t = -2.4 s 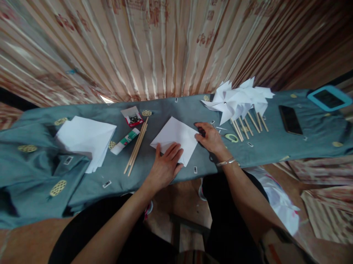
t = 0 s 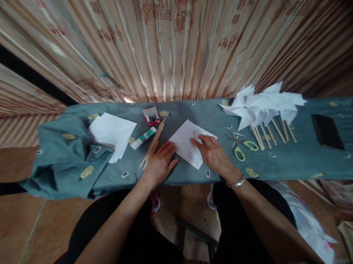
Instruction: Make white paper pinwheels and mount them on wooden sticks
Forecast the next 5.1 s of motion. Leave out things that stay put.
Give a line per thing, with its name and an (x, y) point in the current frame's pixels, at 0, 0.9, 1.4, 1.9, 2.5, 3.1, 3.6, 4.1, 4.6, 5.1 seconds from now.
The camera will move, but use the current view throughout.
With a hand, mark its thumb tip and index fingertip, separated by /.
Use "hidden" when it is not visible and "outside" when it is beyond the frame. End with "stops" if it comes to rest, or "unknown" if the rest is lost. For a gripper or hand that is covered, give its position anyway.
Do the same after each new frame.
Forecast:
green and white glue stick: (145, 137) (145, 137) (151, 133) (197, 146) (209, 136) (212, 134) (207, 131) (203, 132) (200, 133) (199, 133)
white glue stick cap: (136, 144) (139, 142) (141, 140) (184, 151) (140, 141) (140, 143) stops
left hand: (177, 159)/(177, 149) (145, 143)/(142, 132) (149, 141)/(149, 134) (186, 157)/(186, 146) (145, 142)/(146, 135) (158, 142)/(157, 131) (199, 163)/(199, 150) (198, 162)/(199, 149) stops
right hand: (202, 148)/(191, 140) (201, 149)/(192, 140) (200, 144)/(196, 135) (197, 145)/(194, 143) (209, 134)/(207, 135) (209, 133)/(207, 136) (198, 138)/(201, 136) (196, 139)/(199, 137) (193, 139)/(197, 138) (192, 139)/(197, 138)

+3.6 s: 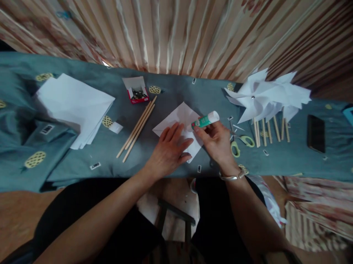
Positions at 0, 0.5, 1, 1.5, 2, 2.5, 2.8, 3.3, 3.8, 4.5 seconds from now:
green and white glue stick: (206, 120) (201, 121) (197, 122) (196, 121) (194, 121) (192, 121) (191, 122) (192, 124) (194, 126) (197, 124)
right hand: (193, 128)/(197, 126) (191, 128)/(195, 127) (188, 129)/(192, 127) (187, 128)/(192, 128) (185, 128)/(190, 128) (184, 129)/(188, 129) (183, 130)/(187, 129) (183, 132)/(188, 130) (185, 134)/(190, 130) (189, 133)/(192, 129)

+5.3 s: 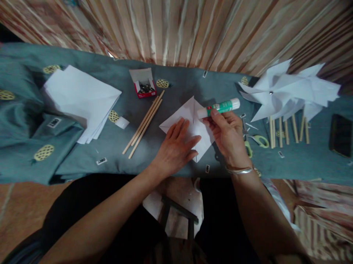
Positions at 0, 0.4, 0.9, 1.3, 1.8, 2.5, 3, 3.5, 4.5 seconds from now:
white paper square with diagonal cuts: (194, 125) (197, 132) (197, 132) (197, 132) (197, 132) (197, 132) (197, 132) (197, 132) (195, 127)
green and white glue stick: (220, 108) (221, 111) (221, 117) (221, 125) (224, 131) (219, 135) (201, 136) (170, 128) (125, 116)
white glue stick cap: (122, 123) (123, 123) (125, 122) (190, 135) (204, 130) (206, 138) (183, 139) (153, 133) (113, 124)
left hand: (196, 154)/(200, 139) (145, 129)/(154, 111) (134, 128)/(135, 115) (196, 136)/(194, 129) (206, 126)/(198, 125) (210, 137)/(204, 128) (195, 142)/(187, 128) unknown
right hand: (210, 111)/(209, 112) (227, 104)/(217, 110) (226, 108)/(220, 114) (225, 121)/(228, 123) (231, 129)/(230, 127) (225, 139)/(221, 131) (220, 141)/(207, 130) (212, 138)/(208, 132) (207, 146)/(198, 140)

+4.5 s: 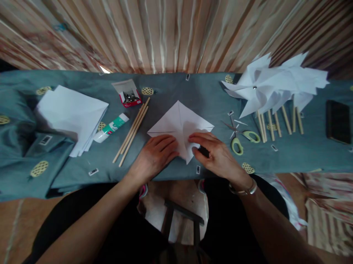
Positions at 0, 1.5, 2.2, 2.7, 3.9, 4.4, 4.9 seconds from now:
left hand: (177, 153)/(179, 145) (177, 145)/(180, 139) stops
right hand: (195, 148)/(186, 143) (187, 139)/(185, 140) (187, 137)/(183, 138) (189, 138)/(180, 135) (186, 139)/(178, 134) (181, 140)/(175, 134) (205, 128)/(200, 114)

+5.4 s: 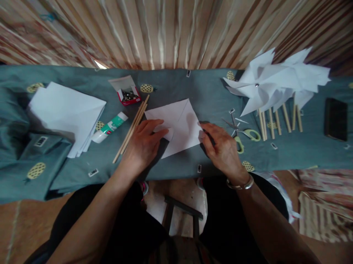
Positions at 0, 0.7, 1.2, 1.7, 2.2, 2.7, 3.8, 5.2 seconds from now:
left hand: (158, 136)/(169, 133) (180, 153)/(180, 135) (145, 137)/(156, 130) (160, 132)/(164, 133) (164, 130)/(167, 128) (163, 130)/(167, 127) (165, 131)/(169, 128) (169, 137)/(171, 138)
right hand: (204, 134)/(198, 125) (204, 146)/(195, 141) (204, 144)/(195, 138) (202, 142)/(194, 137) (202, 142)/(194, 138) (201, 142)/(194, 137) (180, 141)/(169, 132) (180, 133)/(169, 132)

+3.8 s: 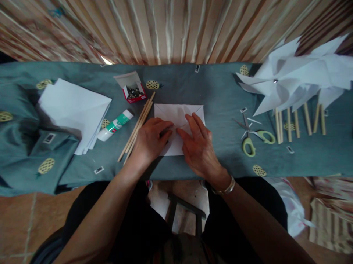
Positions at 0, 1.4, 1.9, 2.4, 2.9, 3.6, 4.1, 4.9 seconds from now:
left hand: (170, 130)/(174, 127) (175, 136)/(177, 138) (174, 136)/(178, 137) (175, 139)/(179, 135) (176, 140)/(181, 138) (185, 156)/(187, 142) (180, 152)/(182, 153) (184, 161)/(191, 154)
right hand: (186, 141)/(175, 131) (186, 132)/(174, 131) (193, 134)/(178, 124) (205, 136)/(194, 125) (207, 138)/(196, 127) (206, 140)/(194, 130) (210, 142)/(196, 135) (193, 144)/(192, 146)

